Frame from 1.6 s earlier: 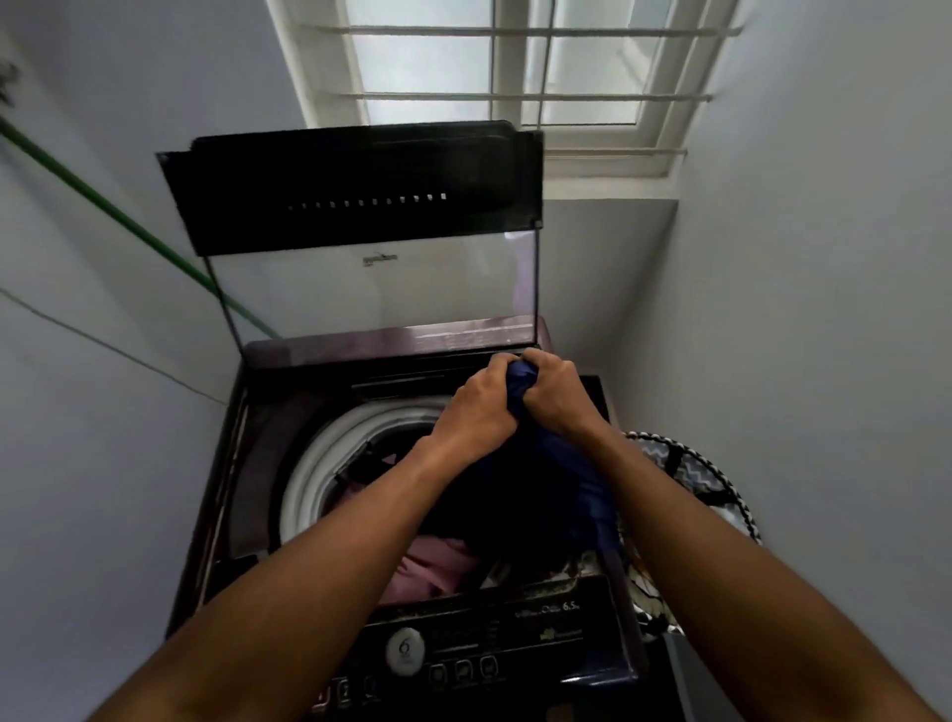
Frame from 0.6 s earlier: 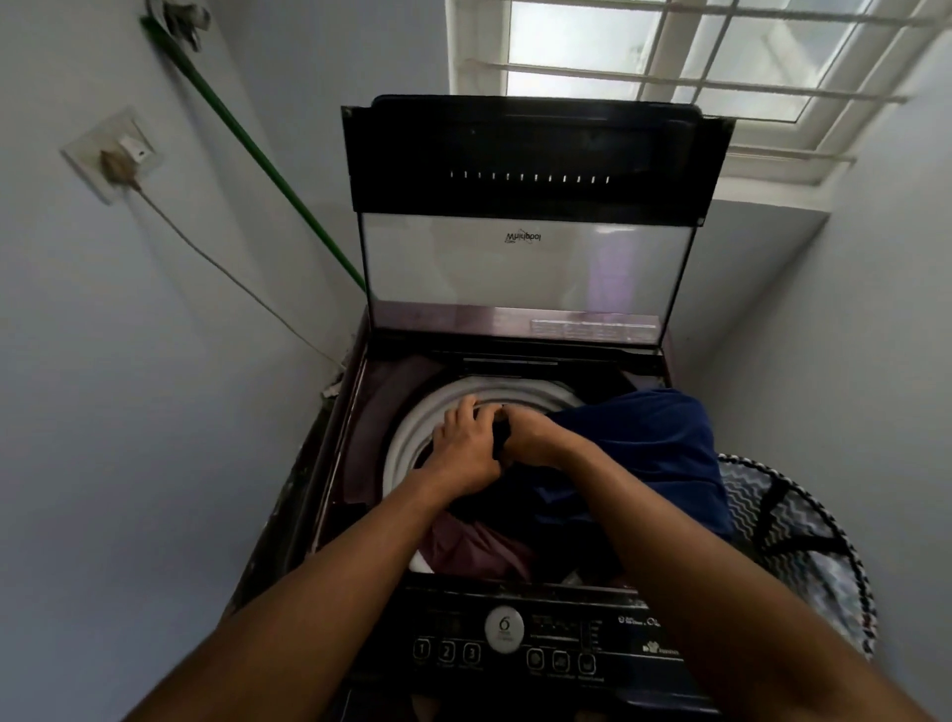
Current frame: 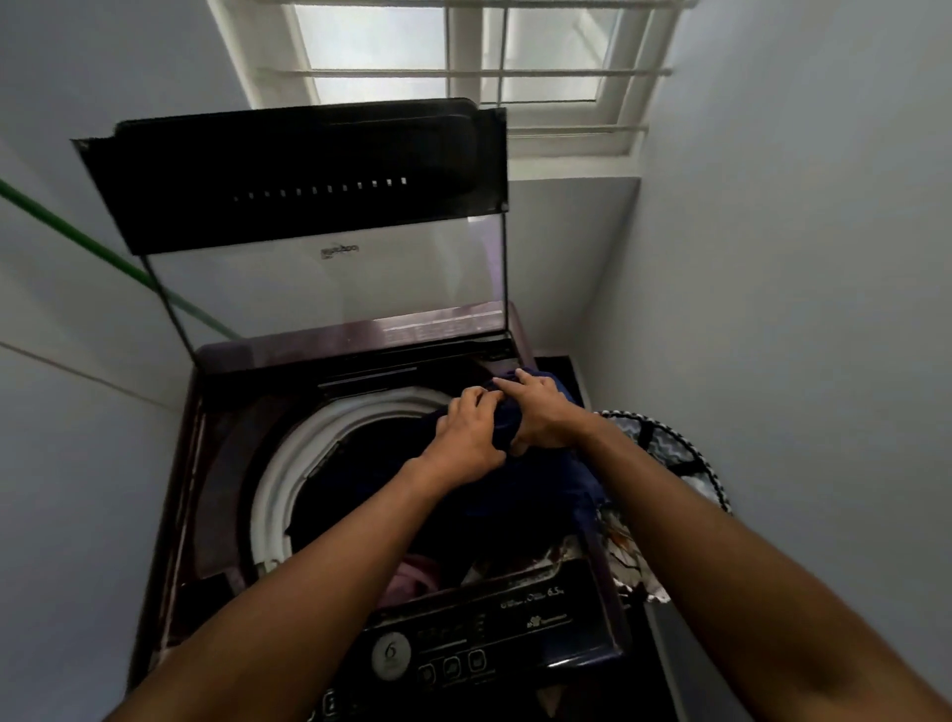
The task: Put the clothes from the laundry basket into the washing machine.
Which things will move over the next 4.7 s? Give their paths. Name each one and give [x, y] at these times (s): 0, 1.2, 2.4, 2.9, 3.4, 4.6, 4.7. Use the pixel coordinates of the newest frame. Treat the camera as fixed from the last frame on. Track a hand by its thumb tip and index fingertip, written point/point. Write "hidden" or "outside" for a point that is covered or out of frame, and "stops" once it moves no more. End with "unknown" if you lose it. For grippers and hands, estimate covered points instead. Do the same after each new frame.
navy blue cloth: [528, 476] [553, 463] [511, 429] [520, 433] [509, 456] [410, 512] [412, 509]
left hand: [510, 457]/[499, 389] [518, 415]/[520, 396] [405, 467]/[411, 435] [523, 470]/[521, 404] [512, 442]/[505, 365] [387, 498]/[389, 467] [391, 482]/[394, 451]
right hand: [515, 457]/[498, 375] [539, 413]/[553, 419] [425, 452]/[416, 432] [533, 490]/[526, 393] [534, 408]/[513, 384] [414, 477]/[408, 474] [417, 469]/[412, 469]

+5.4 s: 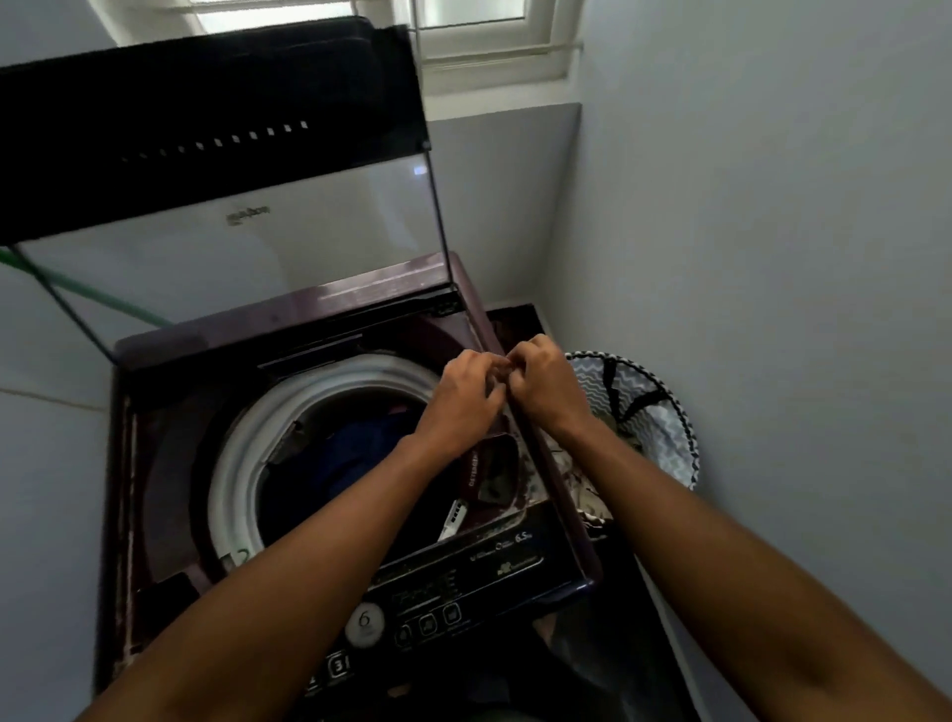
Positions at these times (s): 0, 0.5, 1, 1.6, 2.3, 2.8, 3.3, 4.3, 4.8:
cream floral sheet: [589, 488] [589, 488] [589, 463] [583, 461] [602, 430] [493, 364] [393, 373] [478, 414] [477, 419]
left hand: [503, 386]/[507, 365] [592, 399]/[597, 389] [583, 436]/[566, 420] [605, 457]/[570, 424] [616, 393]/[602, 368] [491, 312]/[477, 272] [293, 327]/[256, 290] [498, 408]/[502, 333] [486, 396]/[509, 341]
right hand: [514, 369]/[512, 368] [622, 416]/[618, 415] [587, 442]/[590, 448] [588, 436]/[592, 441] [625, 338]/[628, 362] [490, 221]/[494, 262] [240, 252]/[247, 278] [485, 376]/[525, 313] [480, 368]/[506, 354]

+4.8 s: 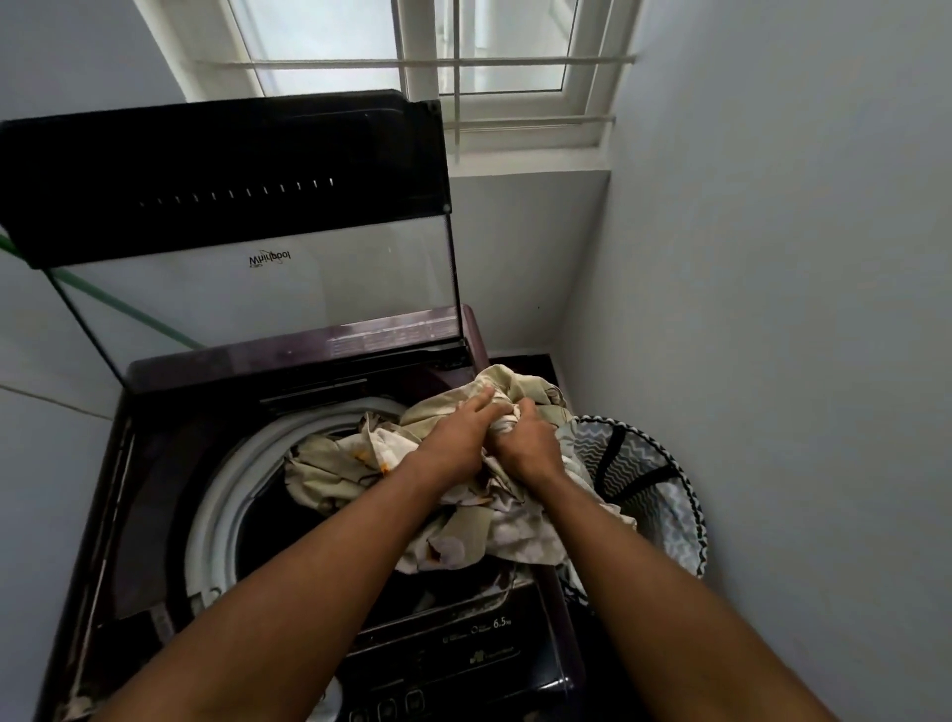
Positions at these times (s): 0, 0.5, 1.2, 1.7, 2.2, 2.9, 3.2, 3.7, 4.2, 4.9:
cream floral sheet: [469, 484] [433, 474] [375, 483] [379, 512] [422, 473] [399, 479] [366, 485] [320, 502] [377, 493] [373, 491]
left hand: [481, 459]/[511, 404] [448, 433]/[437, 381] [286, 504]/[270, 480] [369, 481]/[366, 438] [502, 519]/[502, 411] [473, 482]/[441, 400] [383, 441]/[346, 366] [267, 511]/[226, 439] [309, 515]/[315, 485] [482, 504]/[471, 434]
right hand: [478, 430]/[507, 416] [451, 399]/[456, 392] [264, 501]/[290, 468] [361, 453]/[370, 400] [477, 488]/[521, 401] [483, 436]/[480, 420] [375, 403]/[382, 398] [243, 497]/[257, 462] [320, 532]/[325, 503] [479, 455]/[497, 407]

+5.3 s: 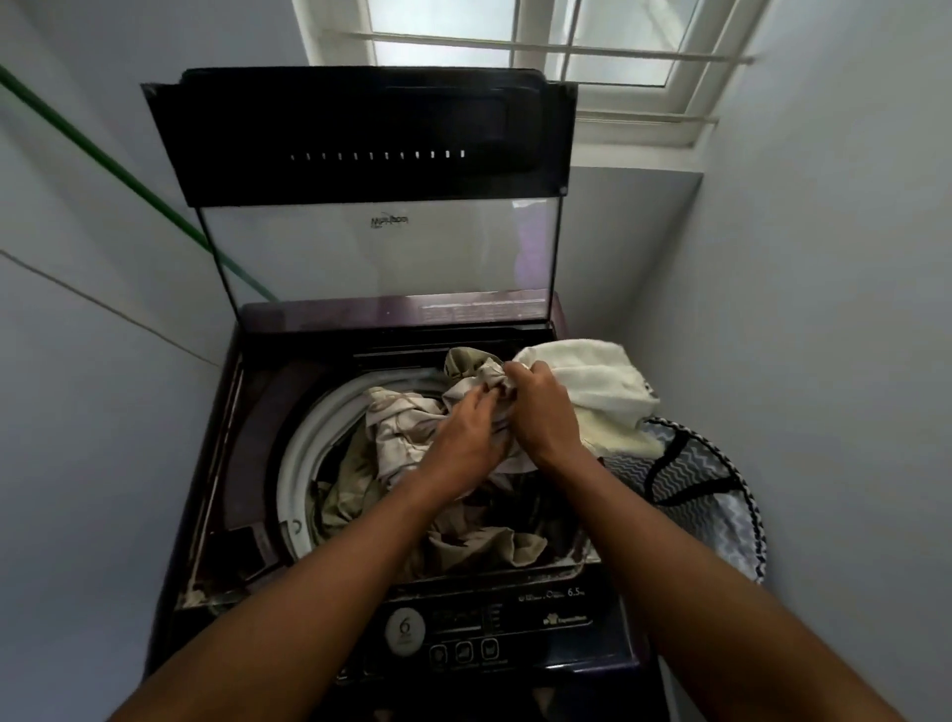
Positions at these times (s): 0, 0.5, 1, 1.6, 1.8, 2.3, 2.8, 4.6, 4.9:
cream floral sheet: [476, 447] [435, 467] [427, 510] [417, 514] [420, 514] [440, 461] stops
pink striped garment: hidden hidden hidden hidden hidden hidden hidden [607, 554] [649, 515]
left hand: [508, 431]/[495, 388] [393, 467]/[400, 443] [421, 520]/[419, 454] [413, 508]/[412, 462] [419, 483]/[419, 460] [470, 423]/[477, 403] [584, 418]/[595, 405] [601, 524]/[603, 513] [646, 526]/[642, 483]
right hand: [514, 385]/[504, 364] [390, 498]/[402, 431] [408, 488]/[437, 439] [409, 492]/[430, 444] [419, 502]/[436, 439] [475, 427]/[473, 414] [602, 420]/[598, 422] [612, 539]/[621, 546] [657, 485]/[656, 497]

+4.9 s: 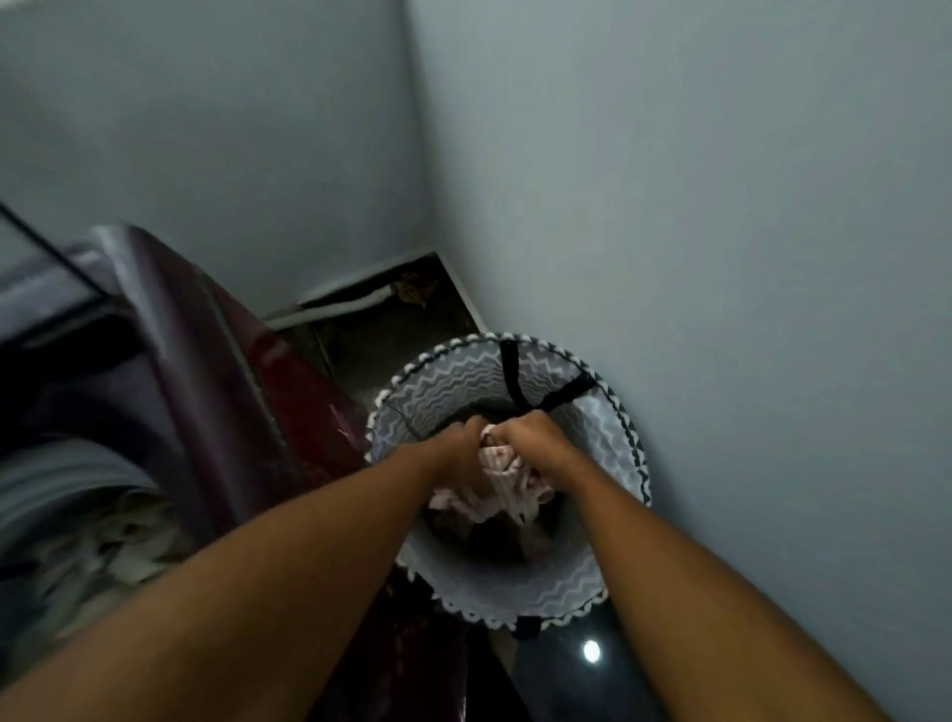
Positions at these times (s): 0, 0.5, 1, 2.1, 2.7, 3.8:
pink striped garment: [494, 479] [435, 466] outside [157, 564] [63, 592] [110, 591]
left hand: [491, 501]/[481, 430] [400, 453]/[395, 374] unknown
right hand: [488, 436]/[494, 451] [420, 351]/[414, 389] outside [182, 525]/[170, 408] outside outside/[74, 636]

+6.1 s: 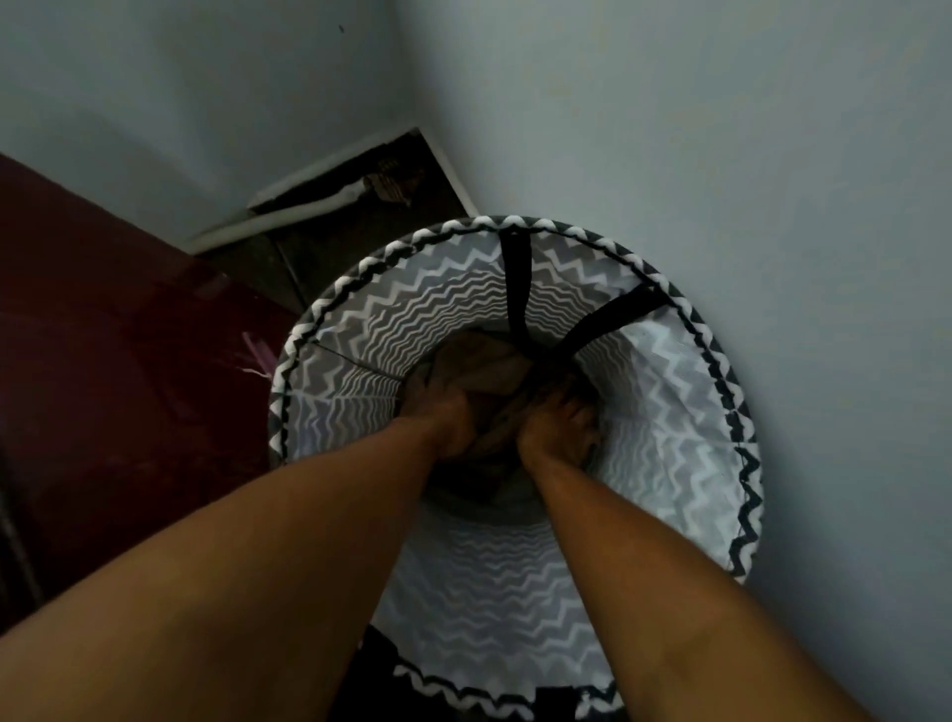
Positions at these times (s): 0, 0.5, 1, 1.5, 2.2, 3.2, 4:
taupe cloth: [491, 409] [484, 390] [523, 568] hidden hidden hidden hidden
left hand: [465, 418]/[452, 385] [475, 428]/[456, 363] [431, 634]/[432, 426] unknown

